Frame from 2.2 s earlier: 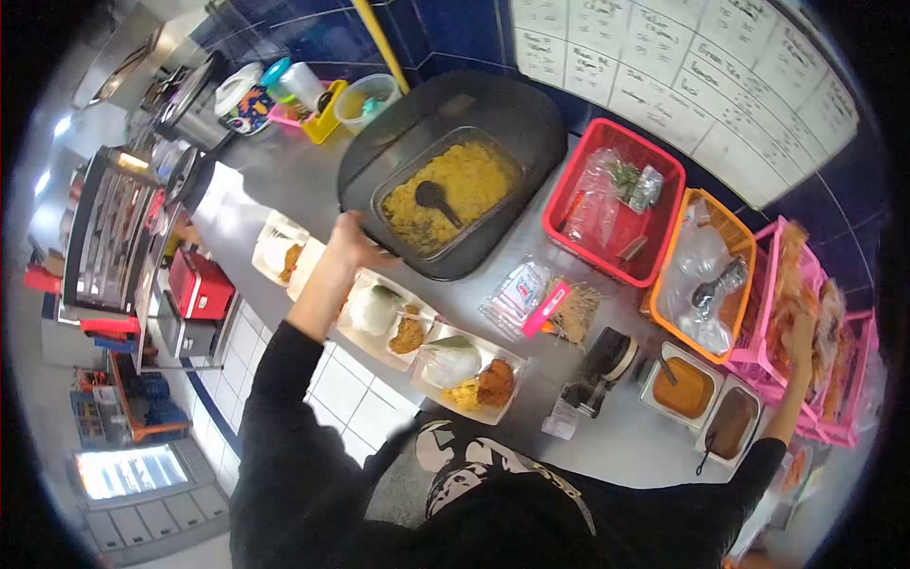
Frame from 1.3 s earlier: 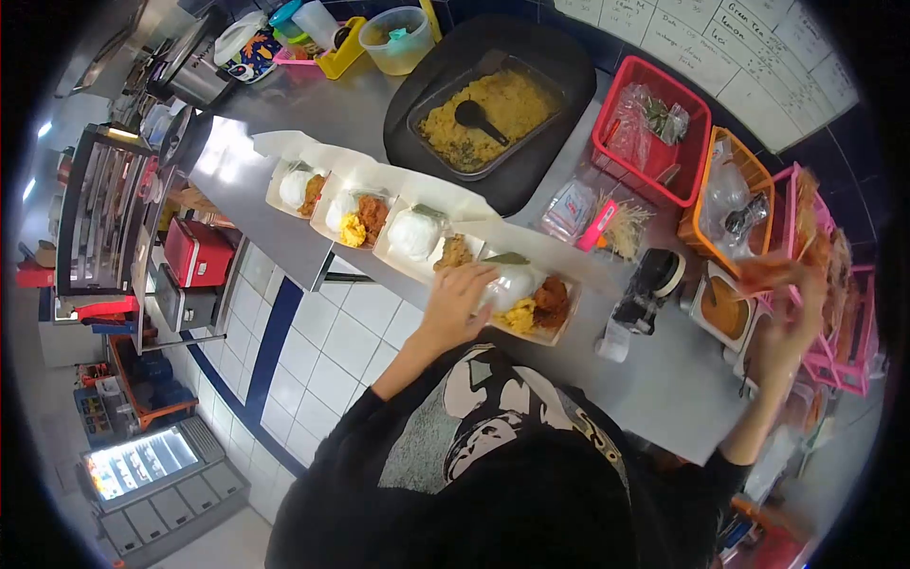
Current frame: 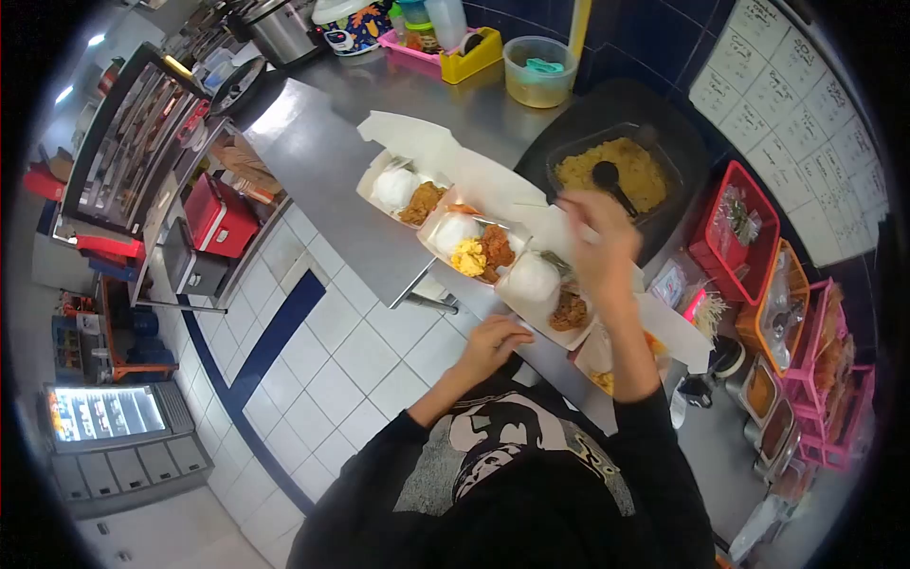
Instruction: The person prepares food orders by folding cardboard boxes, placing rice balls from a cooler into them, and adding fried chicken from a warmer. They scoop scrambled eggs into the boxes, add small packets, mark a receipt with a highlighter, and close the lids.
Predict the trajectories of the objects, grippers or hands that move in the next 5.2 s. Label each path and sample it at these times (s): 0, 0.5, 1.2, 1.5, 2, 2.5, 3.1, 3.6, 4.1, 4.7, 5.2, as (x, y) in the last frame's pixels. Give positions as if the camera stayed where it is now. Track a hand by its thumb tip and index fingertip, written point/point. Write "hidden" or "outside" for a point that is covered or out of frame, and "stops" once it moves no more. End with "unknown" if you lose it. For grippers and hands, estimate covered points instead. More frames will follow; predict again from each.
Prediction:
pink highlighter: (695, 306) (695, 306) (687, 313) (711, 295) (690, 469) (704, 456) (664, 460) (690, 430) (684, 431) (684, 435) (685, 440)
white paper receipt: (678, 410) (678, 410) (678, 410) (678, 410) (678, 410) (678, 410) (663, 426) stops
left hand: (525, 339)/(525, 336) (559, 379)/(571, 370) (625, 435)/(645, 441) (647, 429)/(670, 430) (666, 477)/(664, 460) (663, 438)/(664, 419) (645, 439)/(645, 427) (619, 458)/(623, 455) stops
right hand: (567, 211)/(569, 197) (725, 317)/(728, 308) (694, 313)/(693, 305) (715, 306)/(721, 294) (693, 465)/(687, 465) (717, 448)/(710, 447) (674, 447)/(661, 455) (689, 424)/(689, 425) (684, 424)/(686, 427) (685, 425)/(683, 429) (687, 431)/(686, 436)

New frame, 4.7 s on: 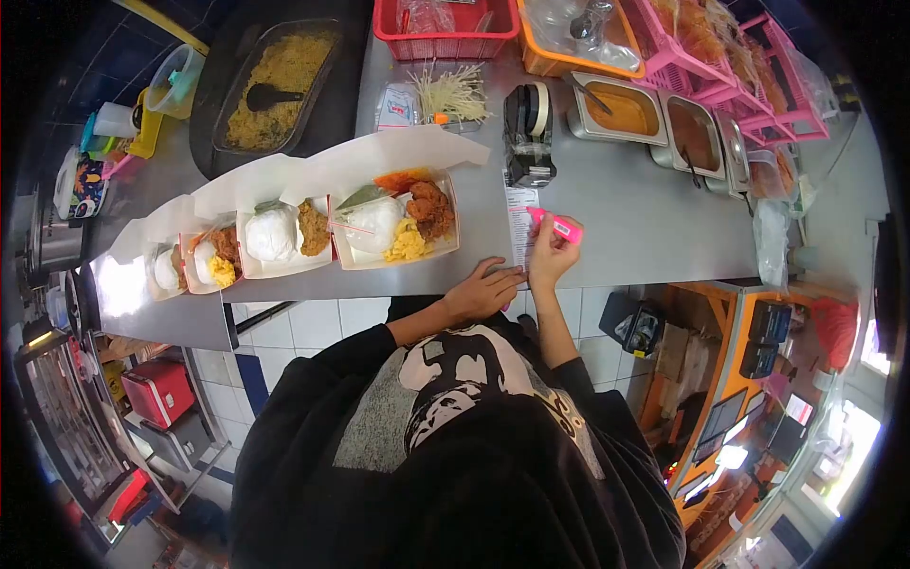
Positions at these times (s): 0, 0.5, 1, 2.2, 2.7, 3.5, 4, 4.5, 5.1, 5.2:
pink highlighter: (557, 225) (563, 229) (553, 230) (547, 239) (562, 245) (563, 258) (560, 258) (553, 261) stops
right hand: (546, 215)/(551, 219) (556, 220)/(561, 224) (541, 222)/(546, 224) (538, 231)/(543, 232) (553, 236)/(557, 240) (555, 249)/(560, 252) (549, 250)/(554, 253) (544, 255)/(549, 256) stops

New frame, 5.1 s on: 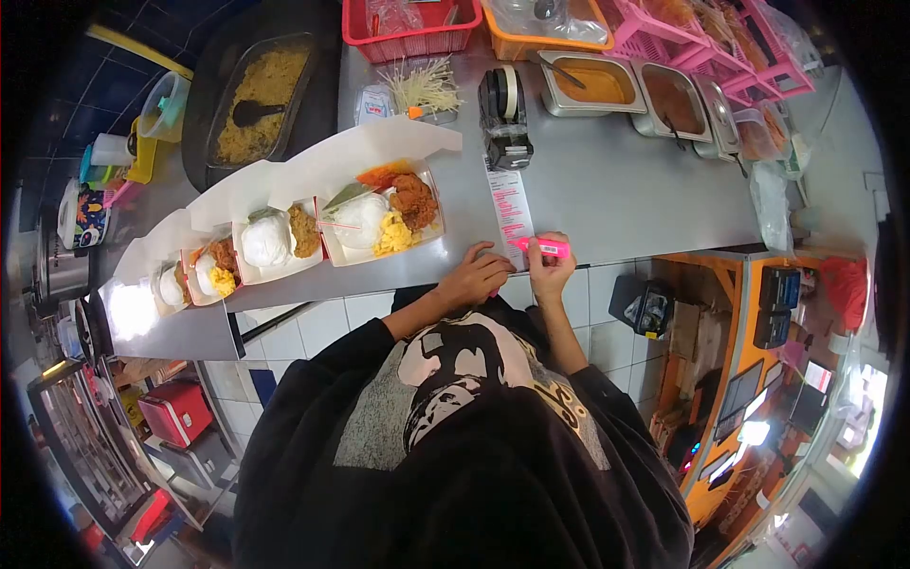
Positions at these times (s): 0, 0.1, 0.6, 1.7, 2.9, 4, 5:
cardboard meal box with rice, chicken and egg: (381, 209) (381, 209) (381, 209) (381, 209) (417, 225) (425, 243) (421, 207)
pink highlighter: (545, 248) (548, 246) (550, 254) (514, 238) (432, 97) stops
white paper receipt: (510, 218) (511, 217) (512, 218) (497, 202) stops
left hand: (495, 284)/(500, 280) (495, 286)/(500, 280) (496, 284)/(504, 278) (483, 261)/(477, 231) (328, 215)/(329, 187) (402, 298)/(396, 222) (440, 242)/(408, 197)
right hand: (533, 239)/(539, 241) (536, 238)/(542, 241) (538, 247)/(545, 247) (490, 246)/(514, 226) (471, 174)/(463, 162) (470, 276)/(416, 220) (531, 154)/(526, 159)

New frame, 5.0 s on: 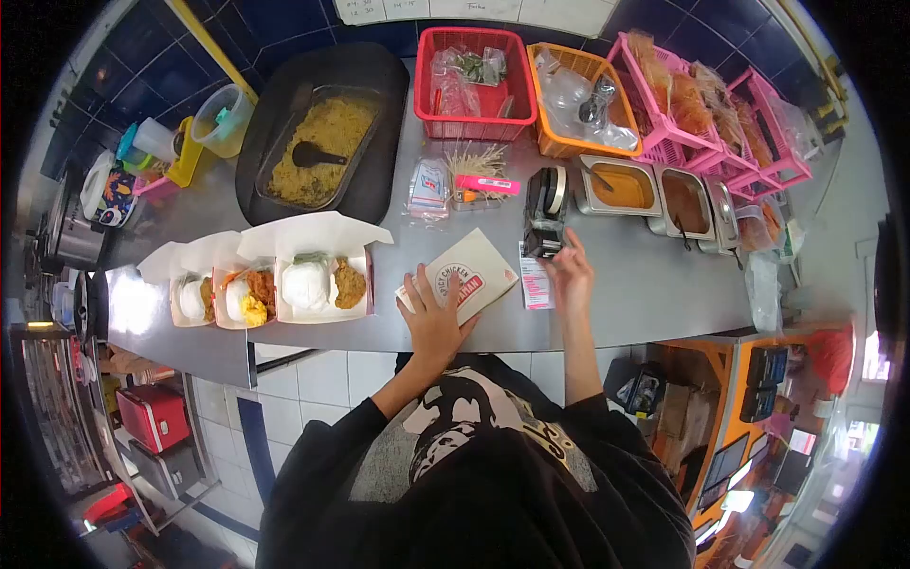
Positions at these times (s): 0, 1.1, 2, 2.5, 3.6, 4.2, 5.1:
cardboard meal box with rice, chicken and egg: (458, 282) (457, 281) (459, 278) (458, 279) (458, 275) (462, 274) (586, 294)
white paper receipt: (536, 279) (533, 282) (467, 291) (468, 292) (467, 290) (478, 305) (593, 301)
left hand: (476, 317)/(456, 273) (475, 322)/(478, 291) (470, 309)/(466, 286) (471, 306)/(440, 273) (469, 308)/(441, 275) (470, 310)/(422, 283) (250, 245)/(245, 238)
right hand: (565, 250)/(559, 254) (547, 275)/(565, 267) (568, 235)/(570, 236) (552, 258)/(553, 265) (564, 237)/(560, 243) (442, 300)/(433, 259) (339, 248)/(341, 229)

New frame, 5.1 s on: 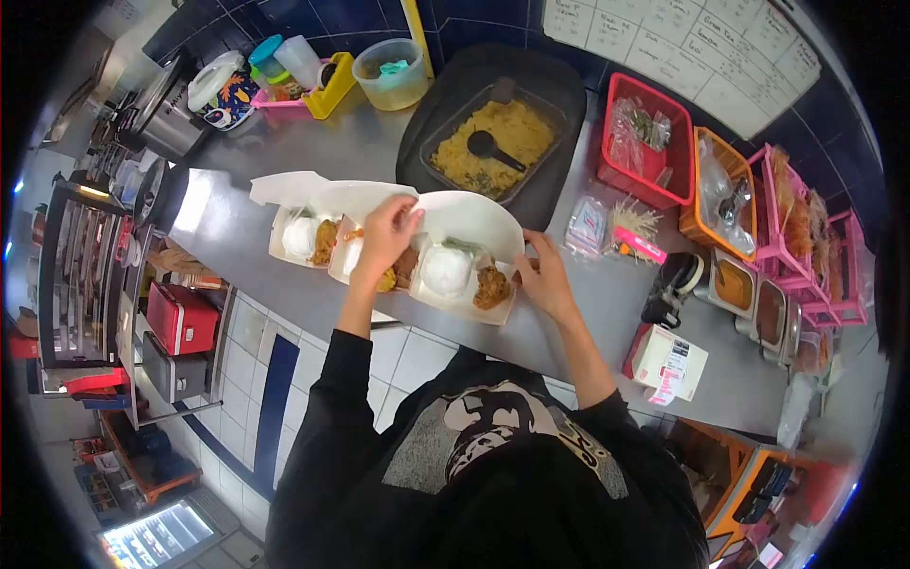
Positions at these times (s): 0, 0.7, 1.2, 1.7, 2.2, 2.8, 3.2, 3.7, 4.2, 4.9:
cardboard meal box with rice and chicken: (464, 275) (514, 299) (512, 310) (510, 309) (517, 308) (536, 307) (572, 308) (574, 309) (603, 300) (603, 300)
cardboard meal box with rice, chicken and egg: (375, 259) (375, 259) (375, 259) (375, 259) (375, 259) (375, 259) (375, 259) (375, 259) (374, 254) (413, 269)
left hand: (419, 213)/(414, 204) (460, 300)/(468, 264) (488, 313)/(480, 272) (480, 349)/(501, 289) (495, 349)/(519, 303) (533, 342)/(536, 303) (564, 341)/(572, 302) (543, 340)/(558, 310) (330, 204)/(325, 194) (353, 260)/(359, 235)
right hand: (515, 255)/(518, 237) (566, 307)/(557, 282) (540, 335)/(530, 295) (544, 346)/(518, 300) (655, 350)/(660, 343) (662, 333)/(658, 331) (587, 350)/(590, 334) (582, 344)/(596, 319) (425, 226)/(431, 193) (458, 279)/(448, 244)

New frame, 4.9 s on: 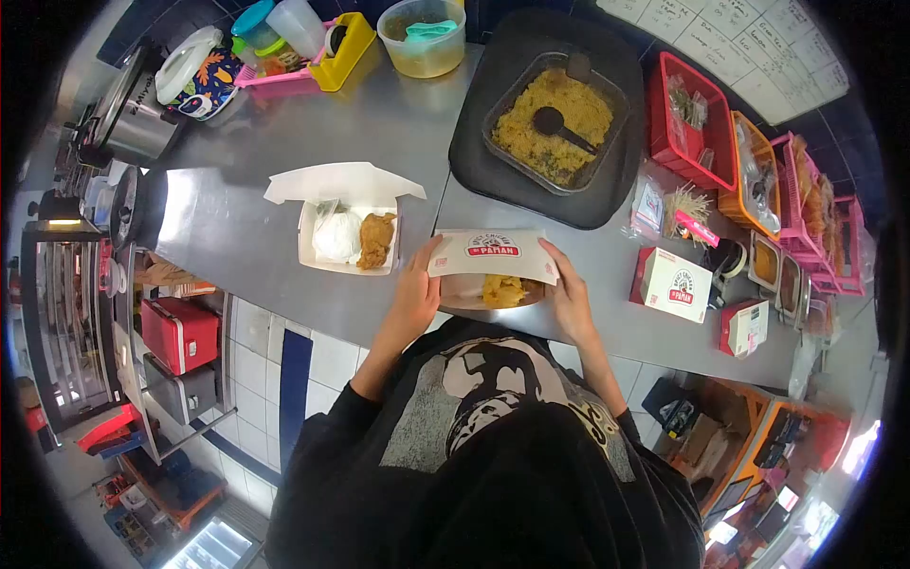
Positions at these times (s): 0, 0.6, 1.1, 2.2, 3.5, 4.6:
cardboard meal box with rice, chicken and egg: (492, 266) (491, 274) (487, 276) (484, 270) (682, 280) (684, 282)
left hand: (437, 269)/(440, 237) (457, 278)/(444, 243) (480, 319)/(489, 255) (492, 312)/(516, 257) (687, 318)/(716, 285) (332, 225)/(302, 202)
right hand: (556, 278)/(545, 242) (528, 292)/(524, 252) (518, 321)/(493, 261) (528, 308)/(510, 287) (706, 331)/(711, 321) (710, 307)/(711, 302)

